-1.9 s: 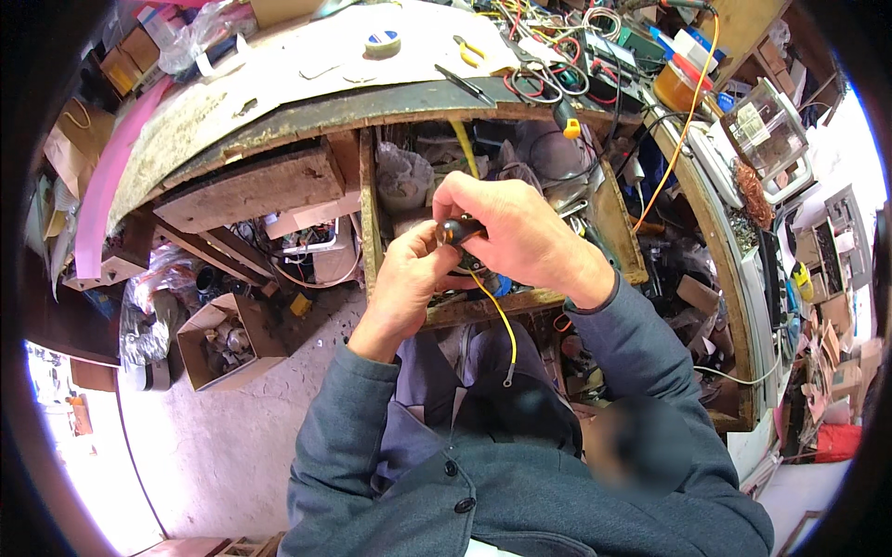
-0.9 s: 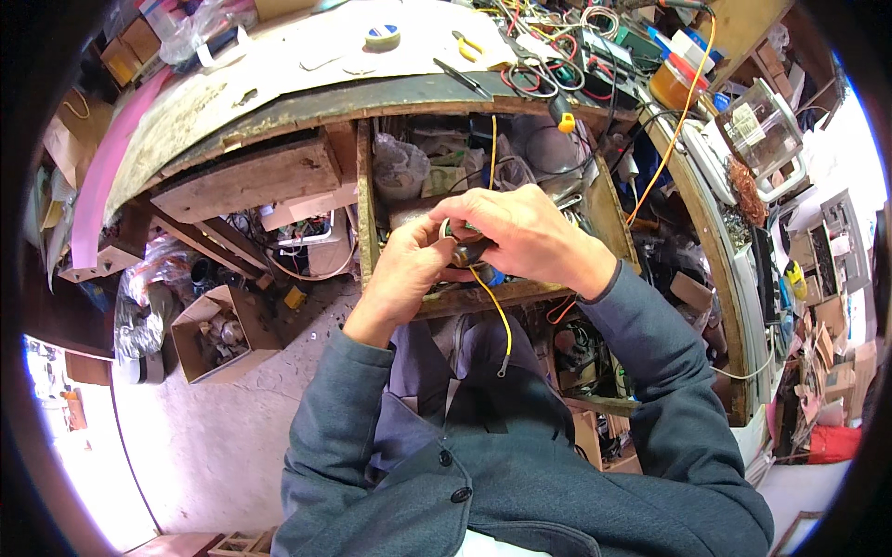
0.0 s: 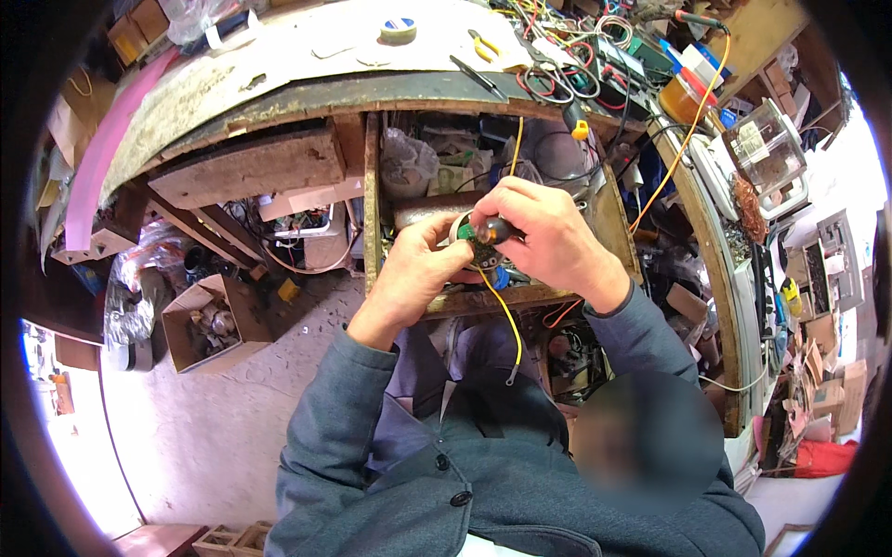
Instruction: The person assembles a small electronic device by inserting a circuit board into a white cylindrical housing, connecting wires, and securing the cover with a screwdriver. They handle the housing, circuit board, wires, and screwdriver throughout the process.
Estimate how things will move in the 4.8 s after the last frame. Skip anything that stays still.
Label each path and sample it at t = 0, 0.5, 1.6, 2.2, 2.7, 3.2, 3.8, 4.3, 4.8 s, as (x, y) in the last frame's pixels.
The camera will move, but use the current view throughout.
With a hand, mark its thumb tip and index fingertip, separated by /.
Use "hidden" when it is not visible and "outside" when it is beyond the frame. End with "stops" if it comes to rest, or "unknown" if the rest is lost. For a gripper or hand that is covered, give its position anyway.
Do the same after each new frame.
black and orange screwdriver: (492, 233) (490, 226) (468, 228) (480, 214) (542, 176) (523, 182) (508, 194) (497, 175) (492, 180)
right hand: (491, 239)/(482, 220) (484, 239)/(477, 220) (481, 230)/(481, 221) (485, 222)/(488, 207) (528, 170)/(520, 164) (505, 175)/(497, 171) (476, 207)/(481, 163) (473, 205)/(483, 103) (475, 202)/(459, 119)

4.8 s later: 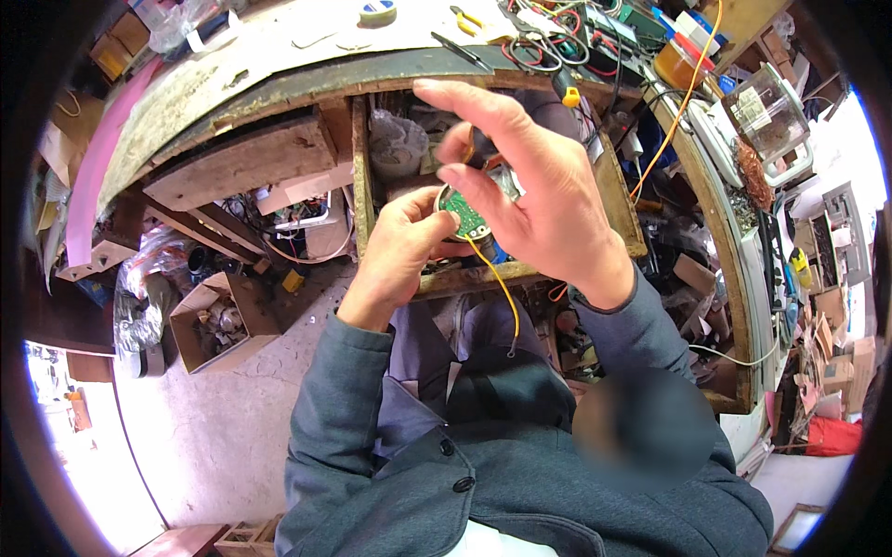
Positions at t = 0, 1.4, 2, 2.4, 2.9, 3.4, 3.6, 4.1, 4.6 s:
black and orange screwdriver: (478, 148) (450, 152) (512, 171) (512, 200) (508, 206) (501, 208) (519, 214) (497, 208) (504, 204)
left hand: (456, 212)/(472, 195) (446, 209)/(466, 186) (441, 210)/(465, 178) (454, 223)/(469, 200) (458, 228)/(465, 200) (461, 229)/(467, 208) (465, 231)/(468, 206) (459, 228)/(466, 208) (458, 226)/(467, 206)
right hand: (464, 173)/(437, 87) (443, 173)/(417, 96) (496, 184)/(516, 165) (532, 228)/(531, 207) (513, 205)/(516, 204) (543, 222)/(531, 201) (526, 219)/(522, 213) (537, 225)/(529, 204) (529, 223)/(518, 199)

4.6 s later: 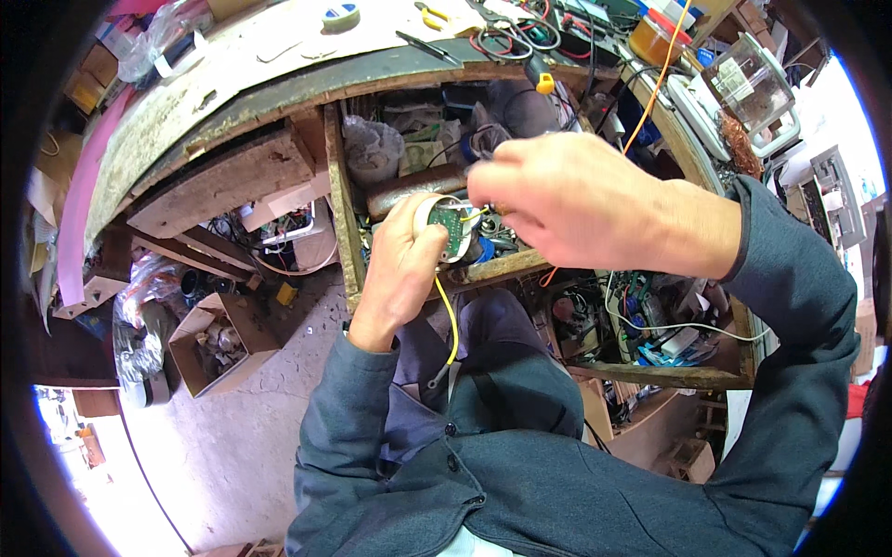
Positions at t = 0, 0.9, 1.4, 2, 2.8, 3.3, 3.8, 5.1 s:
white cylindrical housing with green circuit board and yellow wires: (443, 228) (446, 229) (444, 231) (448, 232) (446, 228) (429, 214) (418, 194) (415, 194)
black and orange screwdriver: (482, 205) (473, 208) (511, 211) (467, 209) (470, 203) (472, 190) (532, 195) hidden
left hand: (439, 230)/(447, 208) (440, 230)/(448, 209) (440, 232)/(444, 209) (442, 232)/(449, 211) (442, 229)/(446, 206) (421, 218)/(429, 189) (395, 192)/(411, 158) (422, 223)/(394, 159)
right hand: (510, 221)/(496, 198) (511, 223)/(501, 207) (487, 210)/(487, 218) (509, 228)/(505, 210) (490, 202)/(488, 199) (468, 181)/(455, 176) (530, 184)/(530, 174) (467, 231)/(445, 201)

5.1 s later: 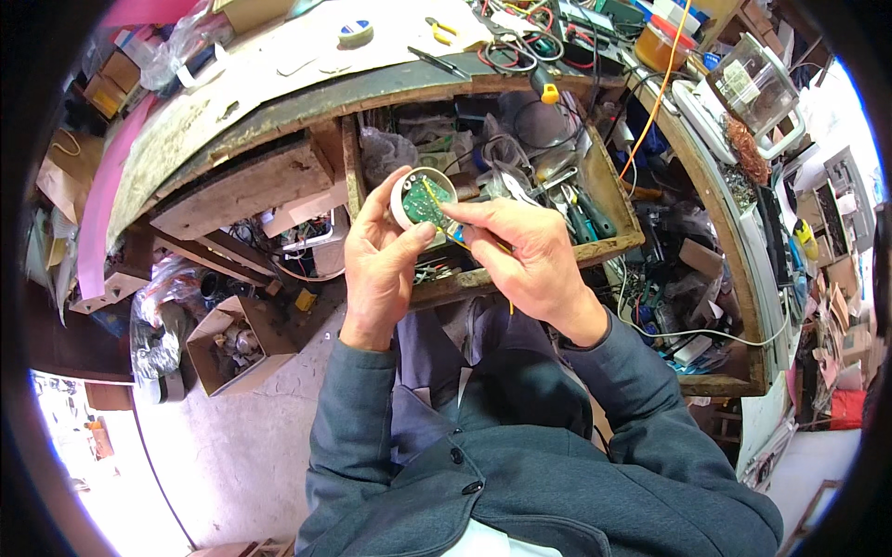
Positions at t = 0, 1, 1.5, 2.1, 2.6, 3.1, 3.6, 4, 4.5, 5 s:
white cylindrical housing with green circuit board and yellow wires: (424, 201) (411, 205) (409, 213) (416, 205) (423, 204) (424, 204) (415, 199) stops
round white cover with holes: (334, 64) (334, 64) (334, 64) (334, 64) (334, 64) (334, 64) (334, 64) (334, 64) (337, 69) (368, 99)
left hand: (430, 228)/(405, 169) (412, 227)/(410, 186) (421, 222)/(423, 186) (430, 219)/(429, 195) (436, 218)/(430, 188) (442, 212)/(427, 190) (438, 211)/(428, 185) (444, 215)/(418, 180) stops
right hand: (473, 235)/(450, 206) (459, 242)/(445, 238) (450, 242)/(444, 239) (466, 226)/(450, 232) (455, 243)/(452, 243) (457, 225)/(449, 223) (447, 143)/(445, 150) (340, 68)/(354, 56) (331, 74)/(347, 48) (385, 124)/(381, 71)

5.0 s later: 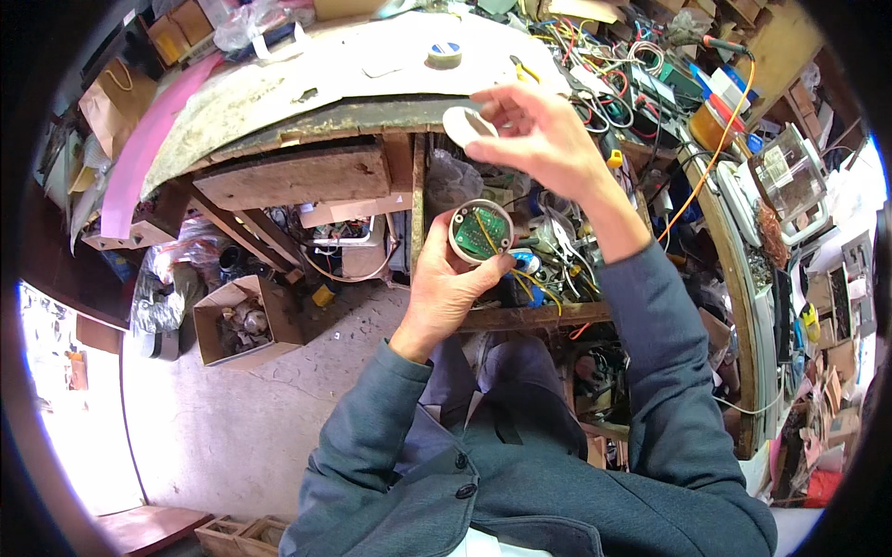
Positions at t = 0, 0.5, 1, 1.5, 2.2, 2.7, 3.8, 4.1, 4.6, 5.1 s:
white cylindrical housing with green circuit board and yellow wires: (481, 233) (470, 236) (480, 243) (488, 247) (490, 249) (491, 251) (490, 254) stops
round white cover with holes: (470, 130) (496, 223) (493, 239) (508, 237) (500, 243) (503, 246) (503, 250) stops
left hand: (506, 256)/(484, 211) (508, 265)/(473, 204) (511, 275)/(484, 213) (522, 275)/(498, 214) (520, 279)/(499, 220) (521, 285)/(500, 222) (516, 287)/(501, 222) (518, 289)/(502, 224) (520, 296)/(503, 224) (519, 298)/(507, 228)
right hand: (471, 154)/(473, 101) (498, 251)/(507, 183) (506, 265)/(502, 196) (526, 262)/(519, 191) (525, 260)/(515, 230) (529, 263)/(516, 225) (530, 262)/(514, 242) (533, 271)/(513, 253) (534, 273)/(517, 262) (537, 275)/(517, 266)

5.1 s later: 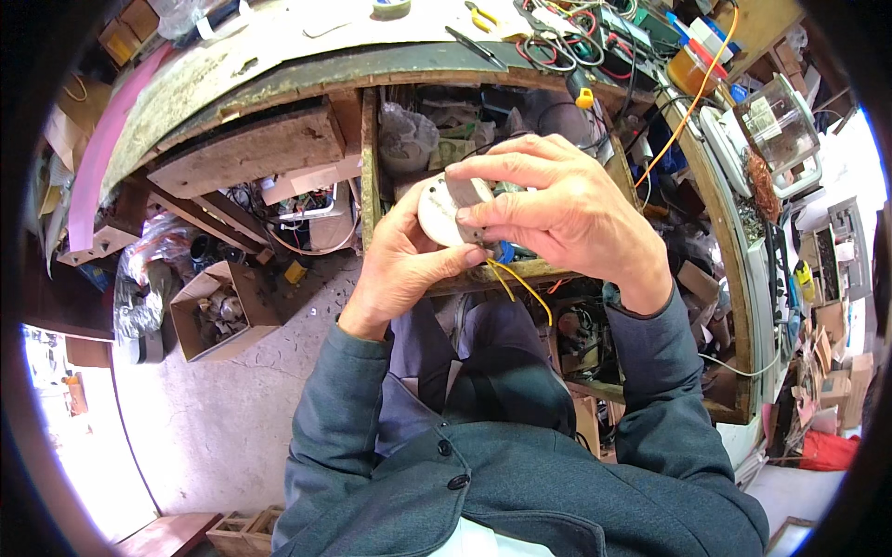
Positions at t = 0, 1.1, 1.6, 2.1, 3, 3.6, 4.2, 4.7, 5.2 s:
white cylindrical housing with green circuit board and yellow wires: (452, 216) (431, 201) (429, 200) (434, 200) (446, 201) (443, 200) (447, 202) stops
round white cover with holes: (456, 209) (435, 193) (433, 193) (436, 192) (454, 196) (451, 196) (449, 197) (450, 197) (459, 193)
left hand: (483, 256)/(466, 180) (427, 210)/(443, 175) (427, 207)/(437, 174) (432, 207)/(443, 173) (444, 206)/(461, 181) (445, 197)/(462, 183) (446, 190)/(464, 180) (447, 188)/(466, 183) (452, 194)/(466, 183)
right hand: (501, 229)/(476, 220) (491, 82)/(488, 76) (461, 12)/(464, 11) (428, 22)/(435, 27) (443, 164)/(444, 156) (452, 178)/(453, 165) (448, 179)/(454, 168) (449, 181)/(452, 166) (446, 172)/(447, 158)

